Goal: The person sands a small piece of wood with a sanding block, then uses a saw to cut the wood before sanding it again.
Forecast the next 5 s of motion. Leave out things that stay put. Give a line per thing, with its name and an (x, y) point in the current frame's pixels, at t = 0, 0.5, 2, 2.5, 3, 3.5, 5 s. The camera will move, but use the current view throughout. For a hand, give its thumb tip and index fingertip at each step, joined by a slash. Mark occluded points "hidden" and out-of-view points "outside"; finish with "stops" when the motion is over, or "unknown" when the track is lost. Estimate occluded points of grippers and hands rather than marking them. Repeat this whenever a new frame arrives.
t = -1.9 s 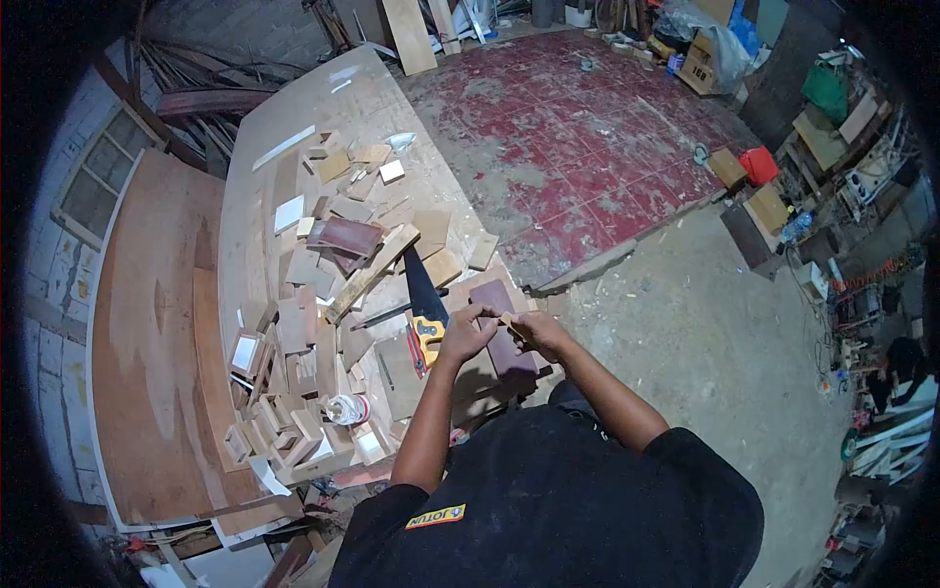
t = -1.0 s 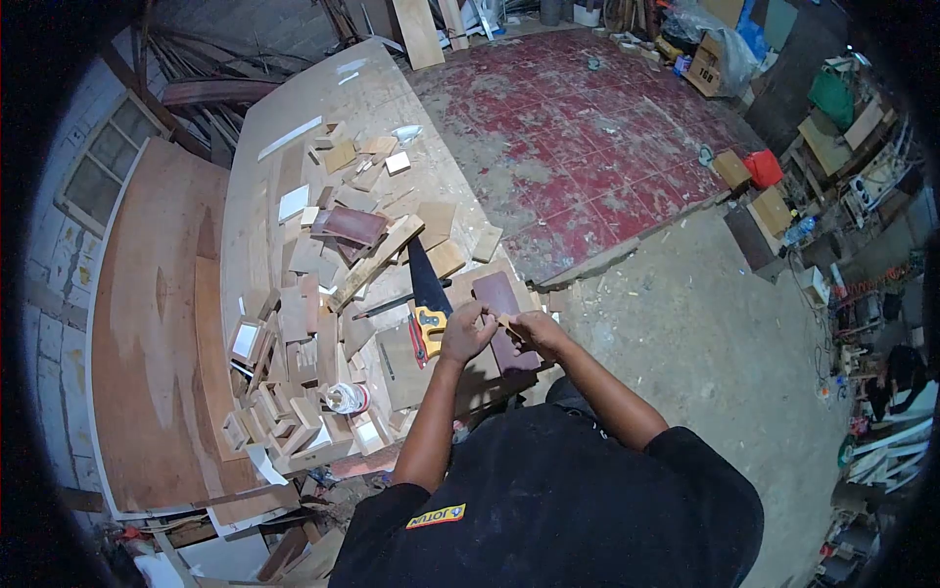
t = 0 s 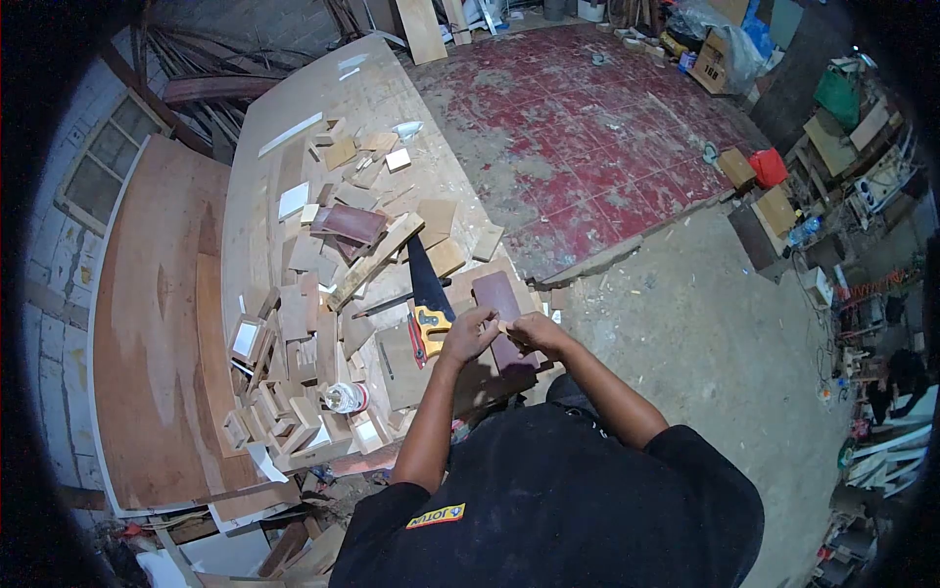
small narrow wood strip: (504, 326) (510, 325) (485, 288) (472, 303) (413, 341) (395, 338) (370, 340)
left hand: (497, 323)/(492, 317) (503, 321)/(498, 320) (491, 307)/(473, 299) (457, 317)/(451, 311) (419, 353)/(415, 353) (401, 348)/(396, 353) (379, 356)/(371, 356)
right hand: (509, 324)/(514, 338) (513, 322)/(523, 334) (494, 270)/(491, 272) (489, 289)/(491, 299) (488, 321)/(483, 324) (493, 323)/(488, 326) (513, 326)/(523, 308)

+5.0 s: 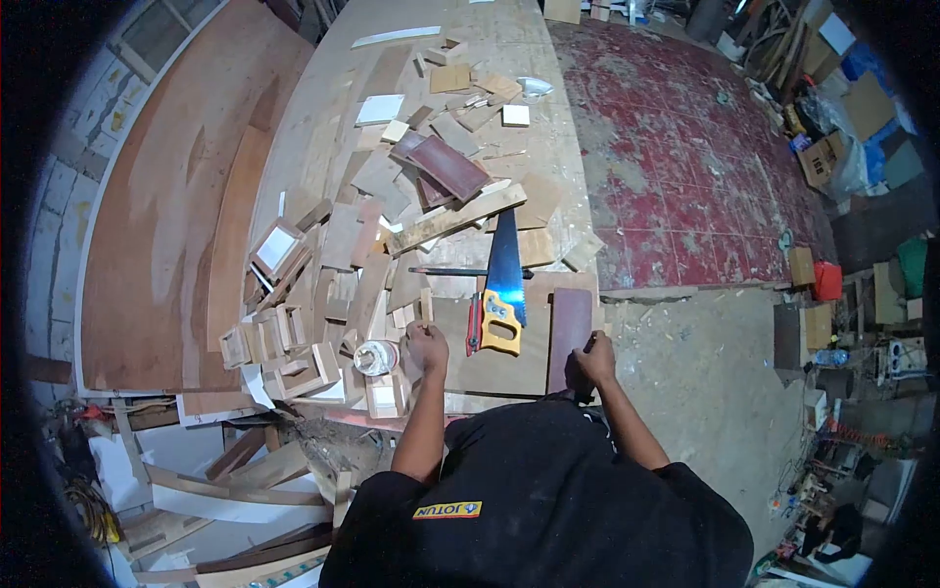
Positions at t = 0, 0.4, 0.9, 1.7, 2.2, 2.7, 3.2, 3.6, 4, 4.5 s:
small narrow wood strip: (426, 306) (480, 293) (455, 316) (473, 296) (447, 336) (438, 337) (442, 311) (432, 294) (406, 283) (405, 281)
square tan wood piece: (535, 247) (535, 247) (532, 247) (522, 270) (468, 330) (458, 335) (454, 314) (442, 305) (419, 290) (417, 280)
left hand: (430, 327)/(421, 323) (475, 311)/(468, 305) (454, 330)/(447, 323) (473, 315)/(468, 311) (454, 354)/(447, 348) (456, 354)/(446, 348) (441, 329)/(441, 324) (433, 320)/(431, 310) (413, 310)/(408, 297) (414, 302)/(410, 291)
right hand: (578, 350)/(594, 336) (587, 321)/(597, 312) (546, 250)/(539, 225) (531, 302)/(541, 252) (488, 356)/(487, 308) (472, 362)/(468, 313) (499, 348)/(503, 300) (517, 350)/(519, 313) (535, 349)/(538, 316) (537, 347)/(544, 315)

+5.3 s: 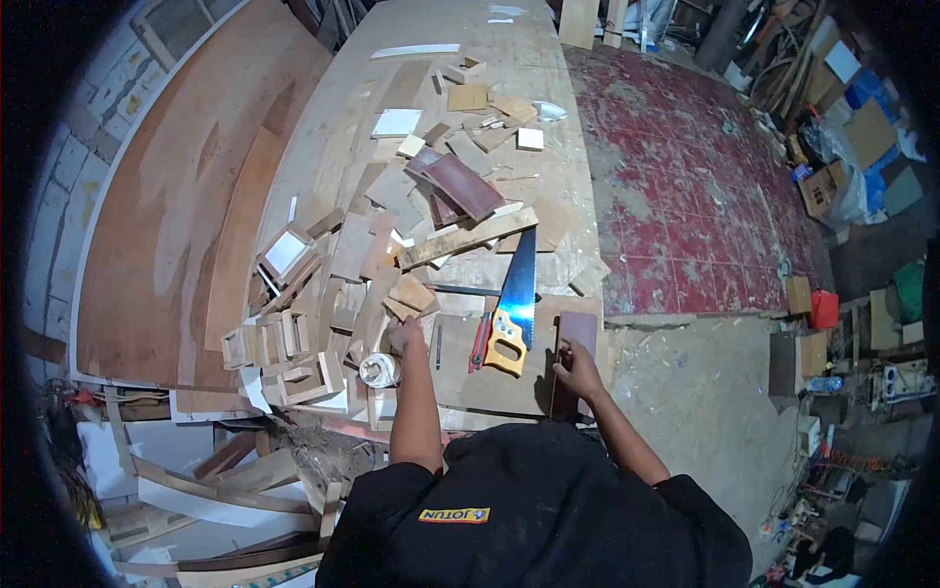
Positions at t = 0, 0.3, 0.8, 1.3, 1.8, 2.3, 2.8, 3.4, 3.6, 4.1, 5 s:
hand saw with yellow handle: (515, 301) (515, 301) (520, 304) (522, 307) (531, 318) (561, 336) (616, 341) (661, 374) (655, 379) (622, 366) (616, 364)
long maroon sanding block: (576, 362) (576, 362) (576, 362) (576, 362) (576, 362) (576, 362) (576, 362) (576, 362) (576, 362) (574, 364) (544, 300)
left hand: (412, 315)/(404, 312) (420, 322)/(412, 322) (518, 360)/(495, 338) (526, 364)/(490, 325) (535, 367)/(502, 348) (570, 371)/(544, 364) (612, 387)/(617, 380) (631, 408)/(627, 400) (599, 396)/(595, 384) (580, 374)/(565, 342) (549, 327)/(548, 275)
right hand: (554, 366)/(563, 338) (567, 372)/(576, 344) (586, 385)/(600, 362) (612, 404)/(638, 382) (593, 397)/(614, 369) (602, 398)/(605, 376) (627, 397)/(615, 388) (656, 406)/(655, 394) (651, 405)/(655, 396) (614, 375)/(611, 375) (603, 370)/(605, 378)

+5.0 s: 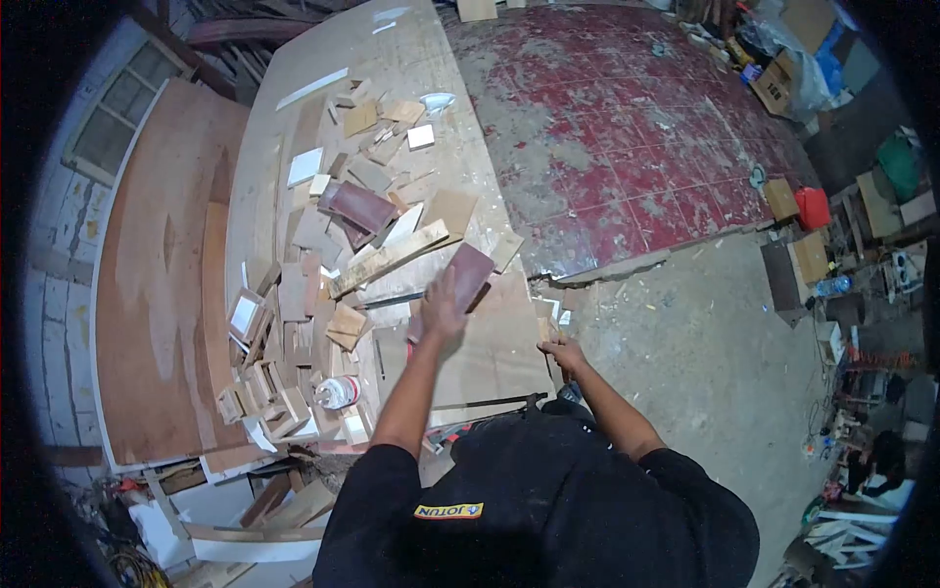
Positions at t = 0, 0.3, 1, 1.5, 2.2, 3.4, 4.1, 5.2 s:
hand saw with yellow handle: (554, 332) (556, 330) (553, 329) (553, 328) (556, 320) (557, 332) (598, 338) (569, 303)
long maroon sanding block: (454, 291) (442, 270) stops
left hand: (465, 316)/(446, 268) (446, 289)/(454, 244) (527, 345)/(512, 307) (539, 338)/(514, 306) (527, 320)/(512, 301) unknown
right hand: (539, 343)/(546, 349) (549, 342)/(551, 346) (544, 341)/(546, 348) (543, 340)/(545, 347) (540, 320)/(548, 336) (540, 336)/(550, 341) (594, 352)/(603, 334) (554, 334)/(564, 335)

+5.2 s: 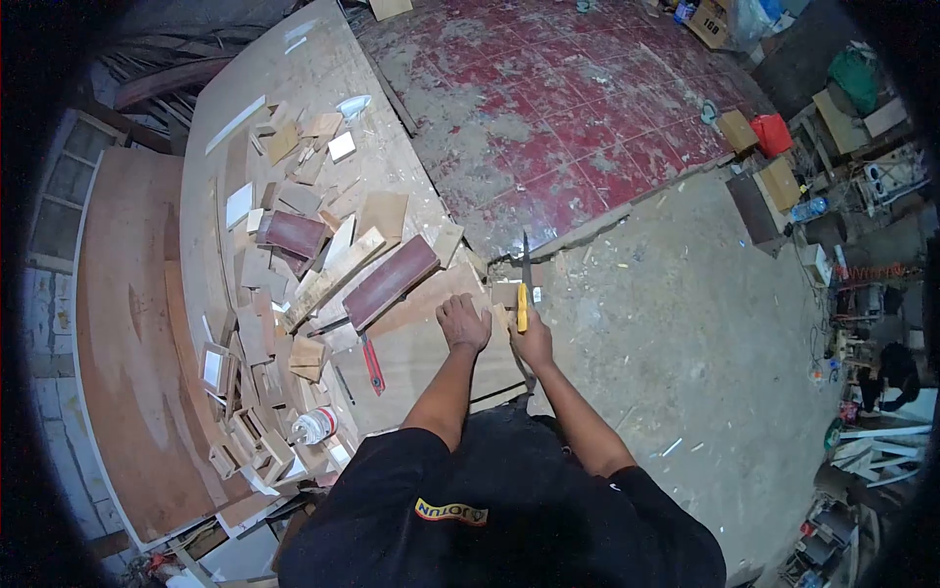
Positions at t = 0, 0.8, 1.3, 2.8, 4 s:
hand saw with yellow handle: (524, 285) (518, 296) (518, 297) (528, 307) (524, 376)
right hand: (514, 321)/(526, 320) (508, 321)/(517, 309) (509, 322)/(519, 312) (528, 343)/(538, 351) (532, 426)/(539, 421)

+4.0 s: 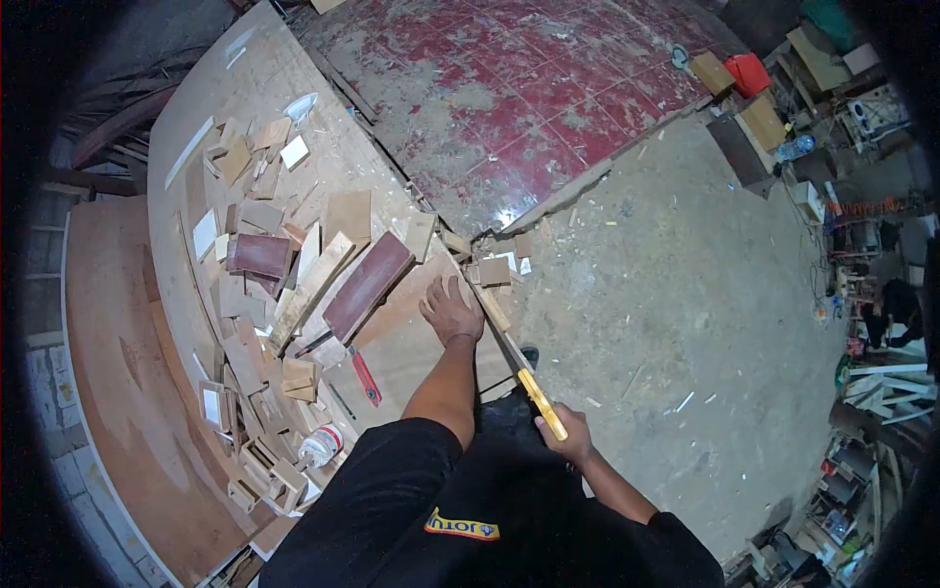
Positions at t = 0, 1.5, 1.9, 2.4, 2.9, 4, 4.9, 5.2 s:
hand saw with yellow handle: (521, 367) (507, 354) (528, 384) (495, 332) (492, 330) (499, 338) (515, 363) (472, 300)
right hand: (537, 420)/(544, 412) (522, 409)/(530, 403) (540, 434)/(548, 428) (511, 386)/(520, 384) (508, 384)/(515, 381) (511, 392)/(516, 384) (527, 419)/(535, 419) (485, 350)/(494, 355)

